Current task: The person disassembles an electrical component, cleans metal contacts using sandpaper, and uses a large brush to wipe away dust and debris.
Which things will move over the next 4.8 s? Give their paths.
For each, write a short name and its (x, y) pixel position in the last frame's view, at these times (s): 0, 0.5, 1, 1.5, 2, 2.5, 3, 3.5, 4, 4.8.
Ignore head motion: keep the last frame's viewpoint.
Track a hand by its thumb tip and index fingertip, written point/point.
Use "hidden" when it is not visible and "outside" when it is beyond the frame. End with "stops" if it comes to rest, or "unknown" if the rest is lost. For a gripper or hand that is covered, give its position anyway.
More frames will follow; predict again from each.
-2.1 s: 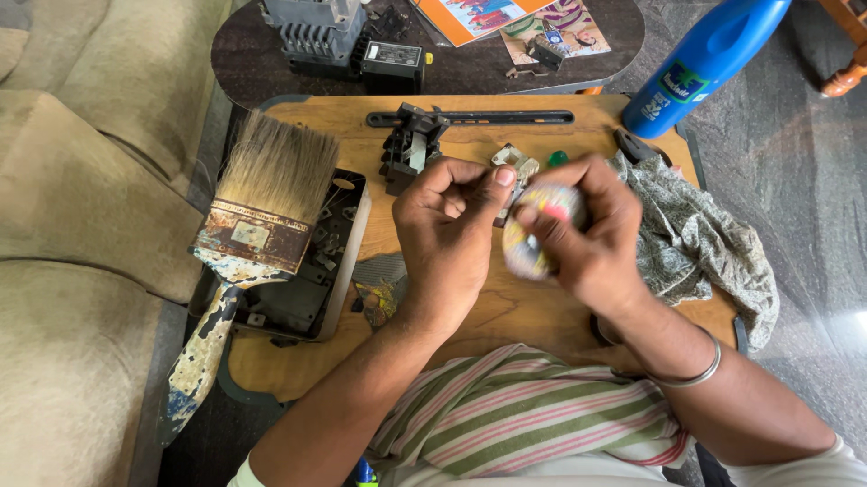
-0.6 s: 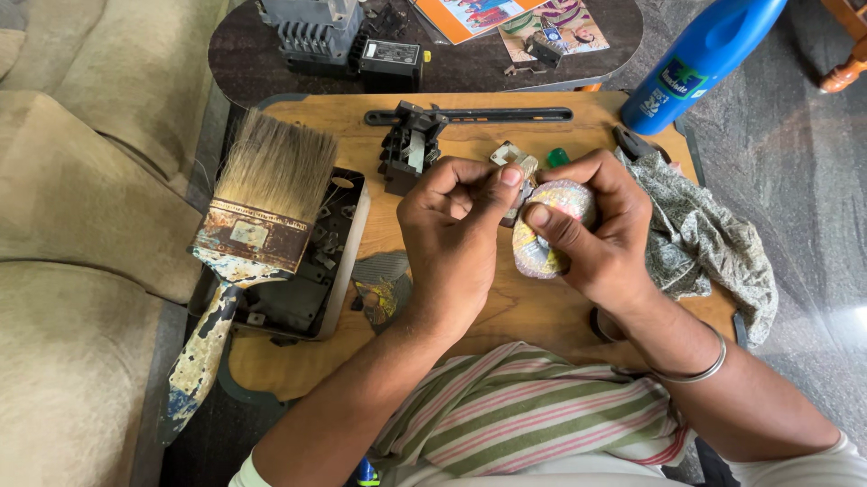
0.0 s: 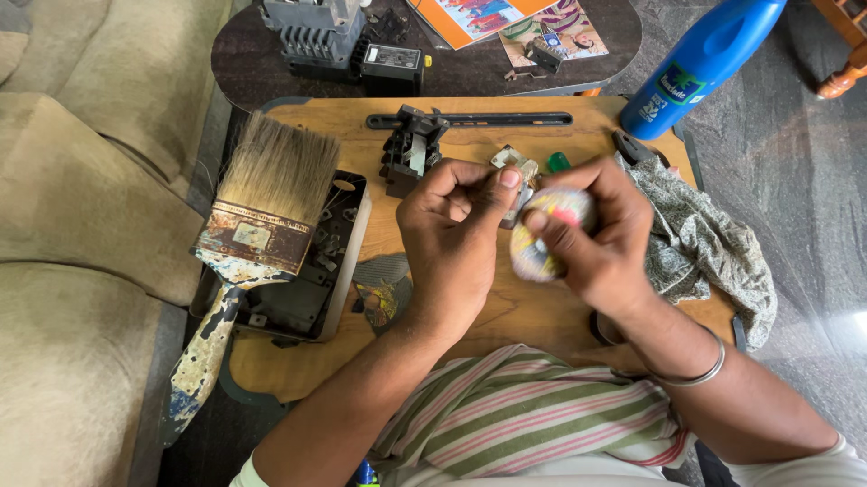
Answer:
round yellow-labelled abrasive disc: (546, 234) (546, 242) (551, 233) (568, 221) (551, 221) (562, 221) (555, 232) (555, 233) (557, 226) (552, 226)
small metal contact piece: (518, 202) (521, 205) (520, 206) (519, 201) (527, 199) (537, 196) (538, 196) (537, 196) (540, 196) (520, 184)
left hand: (507, 178)/(501, 188) (515, 180)/(509, 191) (513, 181)/(507, 192) (509, 180)/(500, 188) (517, 182)/(513, 185) (525, 186)/(518, 188) (526, 186)/(515, 192) (522, 185)/(510, 193) (528, 189)/(514, 203) (527, 192)/(520, 204)
right hand: (527, 222)/(547, 198) (532, 222)/(550, 203) (541, 212)/(556, 191) (556, 205)/(569, 185) (559, 192)/(573, 173) (579, 169)/(598, 158) (582, 177)/(604, 197) (575, 185)/(597, 203) (577, 186)/(599, 199) (579, 178)/(599, 199)

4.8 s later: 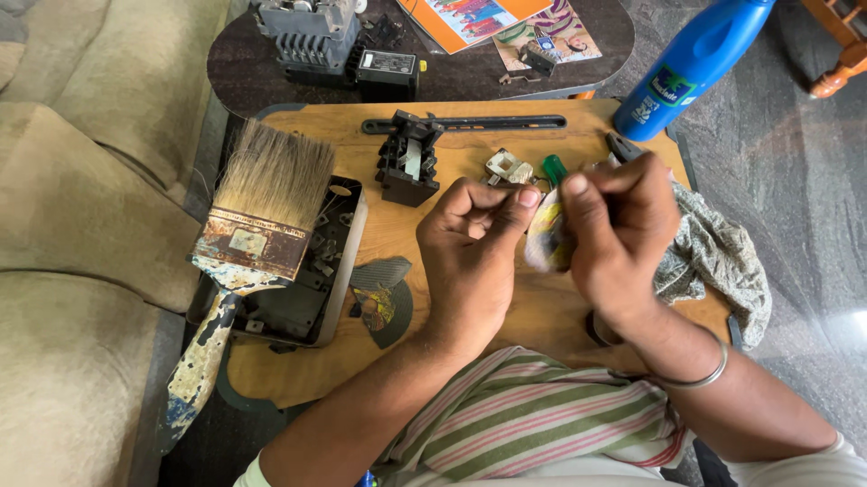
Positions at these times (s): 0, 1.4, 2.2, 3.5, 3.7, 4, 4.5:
small metal contact piece: (519, 188) (526, 191) (540, 190) stops
right hand: (577, 181)/(597, 202) (568, 191)/(577, 208) (580, 182)/(595, 192) (587, 172)/(601, 182) (570, 183)/(589, 199) (585, 174)/(601, 186) (582, 182)/(595, 193)

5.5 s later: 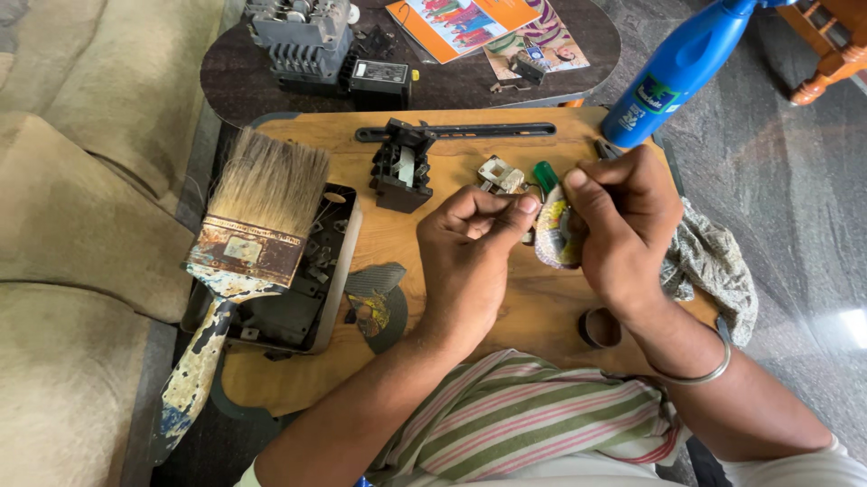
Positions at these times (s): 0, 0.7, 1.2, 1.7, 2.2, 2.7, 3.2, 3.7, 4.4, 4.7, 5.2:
round yellow-labelled abrasive disc: (559, 227) (557, 238) (555, 234) (556, 241) (554, 238) (541, 252) (541, 248) (553, 239) stops
right hand: (570, 184)/(584, 200) (574, 183)/(587, 202) (569, 193)/(585, 205) (578, 191)/(594, 201) (574, 188)/(588, 195) (555, 202)/(568, 212) (552, 205)/(567, 213) (564, 193)/(580, 205) stops

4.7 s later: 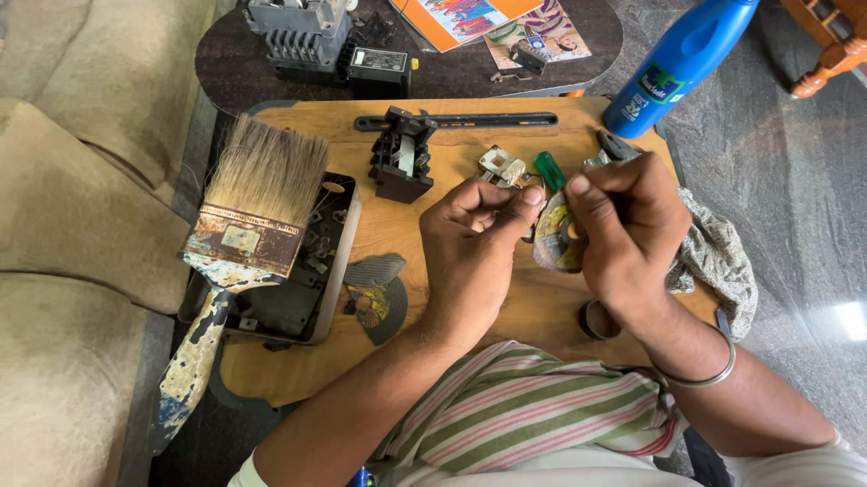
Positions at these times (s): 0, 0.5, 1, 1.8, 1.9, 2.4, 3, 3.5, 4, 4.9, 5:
round yellow-labelled abrasive disc: (561, 233) (557, 236) (550, 249) (543, 243) (563, 228) (552, 240) (540, 257) (541, 254) (560, 232) (553, 236) (538, 254)
right hand: (580, 181)/(594, 197) (576, 184)/(591, 196) (564, 201)/(579, 210) (557, 202)/(570, 208) (583, 178)/(596, 190) (578, 185)/(587, 197) (561, 204)/(570, 216) (560, 201)/(571, 212) (579, 182)/(592, 201) (573, 183)/(584, 197) (554, 203)/(566, 212)

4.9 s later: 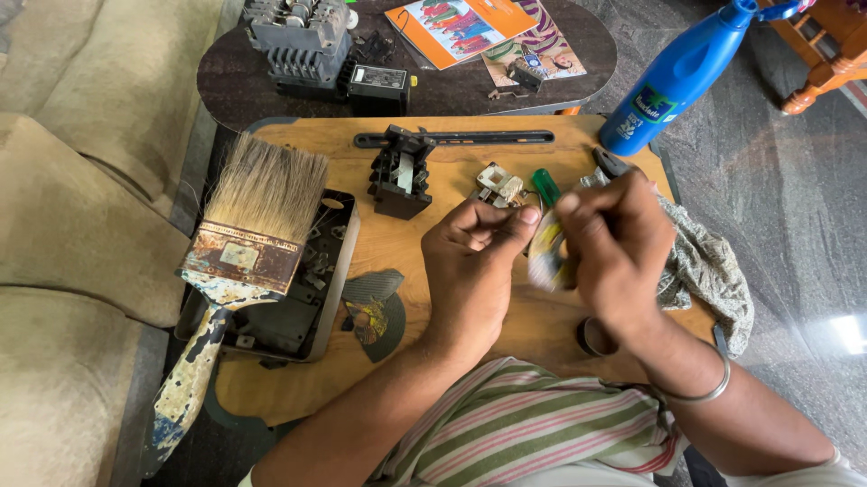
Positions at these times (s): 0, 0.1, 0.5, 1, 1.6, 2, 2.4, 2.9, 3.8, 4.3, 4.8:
round yellow-labelled abrasive disc: (551, 250) (537, 268) (548, 263) (537, 276) (555, 254) (547, 267) (546, 273) (544, 270) (550, 265) (549, 262) (554, 255)
right hand: (571, 197)/(582, 211) (552, 218)/(564, 227) (577, 198)/(586, 211) (568, 221)/(565, 225) (573, 204)/(581, 216) (557, 220)/(567, 228) (581, 216)/(582, 224) (557, 220)/(567, 229) (561, 215)/(574, 225) (577, 201)/(589, 214) (581, 194)/(592, 210)

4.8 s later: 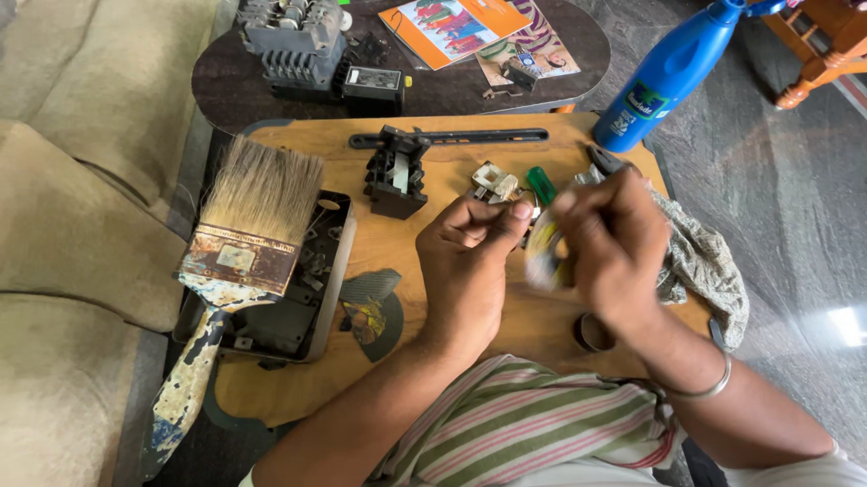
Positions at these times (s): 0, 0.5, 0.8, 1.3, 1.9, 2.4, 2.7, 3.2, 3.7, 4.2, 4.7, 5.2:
round yellow-labelled abrasive disc: (547, 250) (534, 255) (586, 219) (618, 187) (601, 173) (561, 201) (528, 215) (528, 219) (540, 221) (538, 216) (525, 230) (528, 233)
small metal contact piece: (534, 212) (523, 198) (522, 197) (530, 188) (549, 180) (534, 194) (503, 210) (504, 223) stops
left hand: (522, 208)/(516, 217) (510, 202)/(507, 213) (502, 197)/(500, 202) (513, 195)/(503, 201) (552, 206)/(539, 203) (529, 213)/(513, 217) (501, 225)/(486, 237) (500, 240)/(487, 249) (504, 236)/(488, 245) stops
right hand: (573, 189)/(584, 204) (540, 206)/(554, 211) (606, 166)/(618, 182) (623, 175)/(622, 164) (595, 138)/(605, 120) (589, 139)/(587, 161) (553, 169)/(547, 181) (553, 169)/(547, 188) (564, 161)/(572, 191) (559, 162)/(564, 187) stops

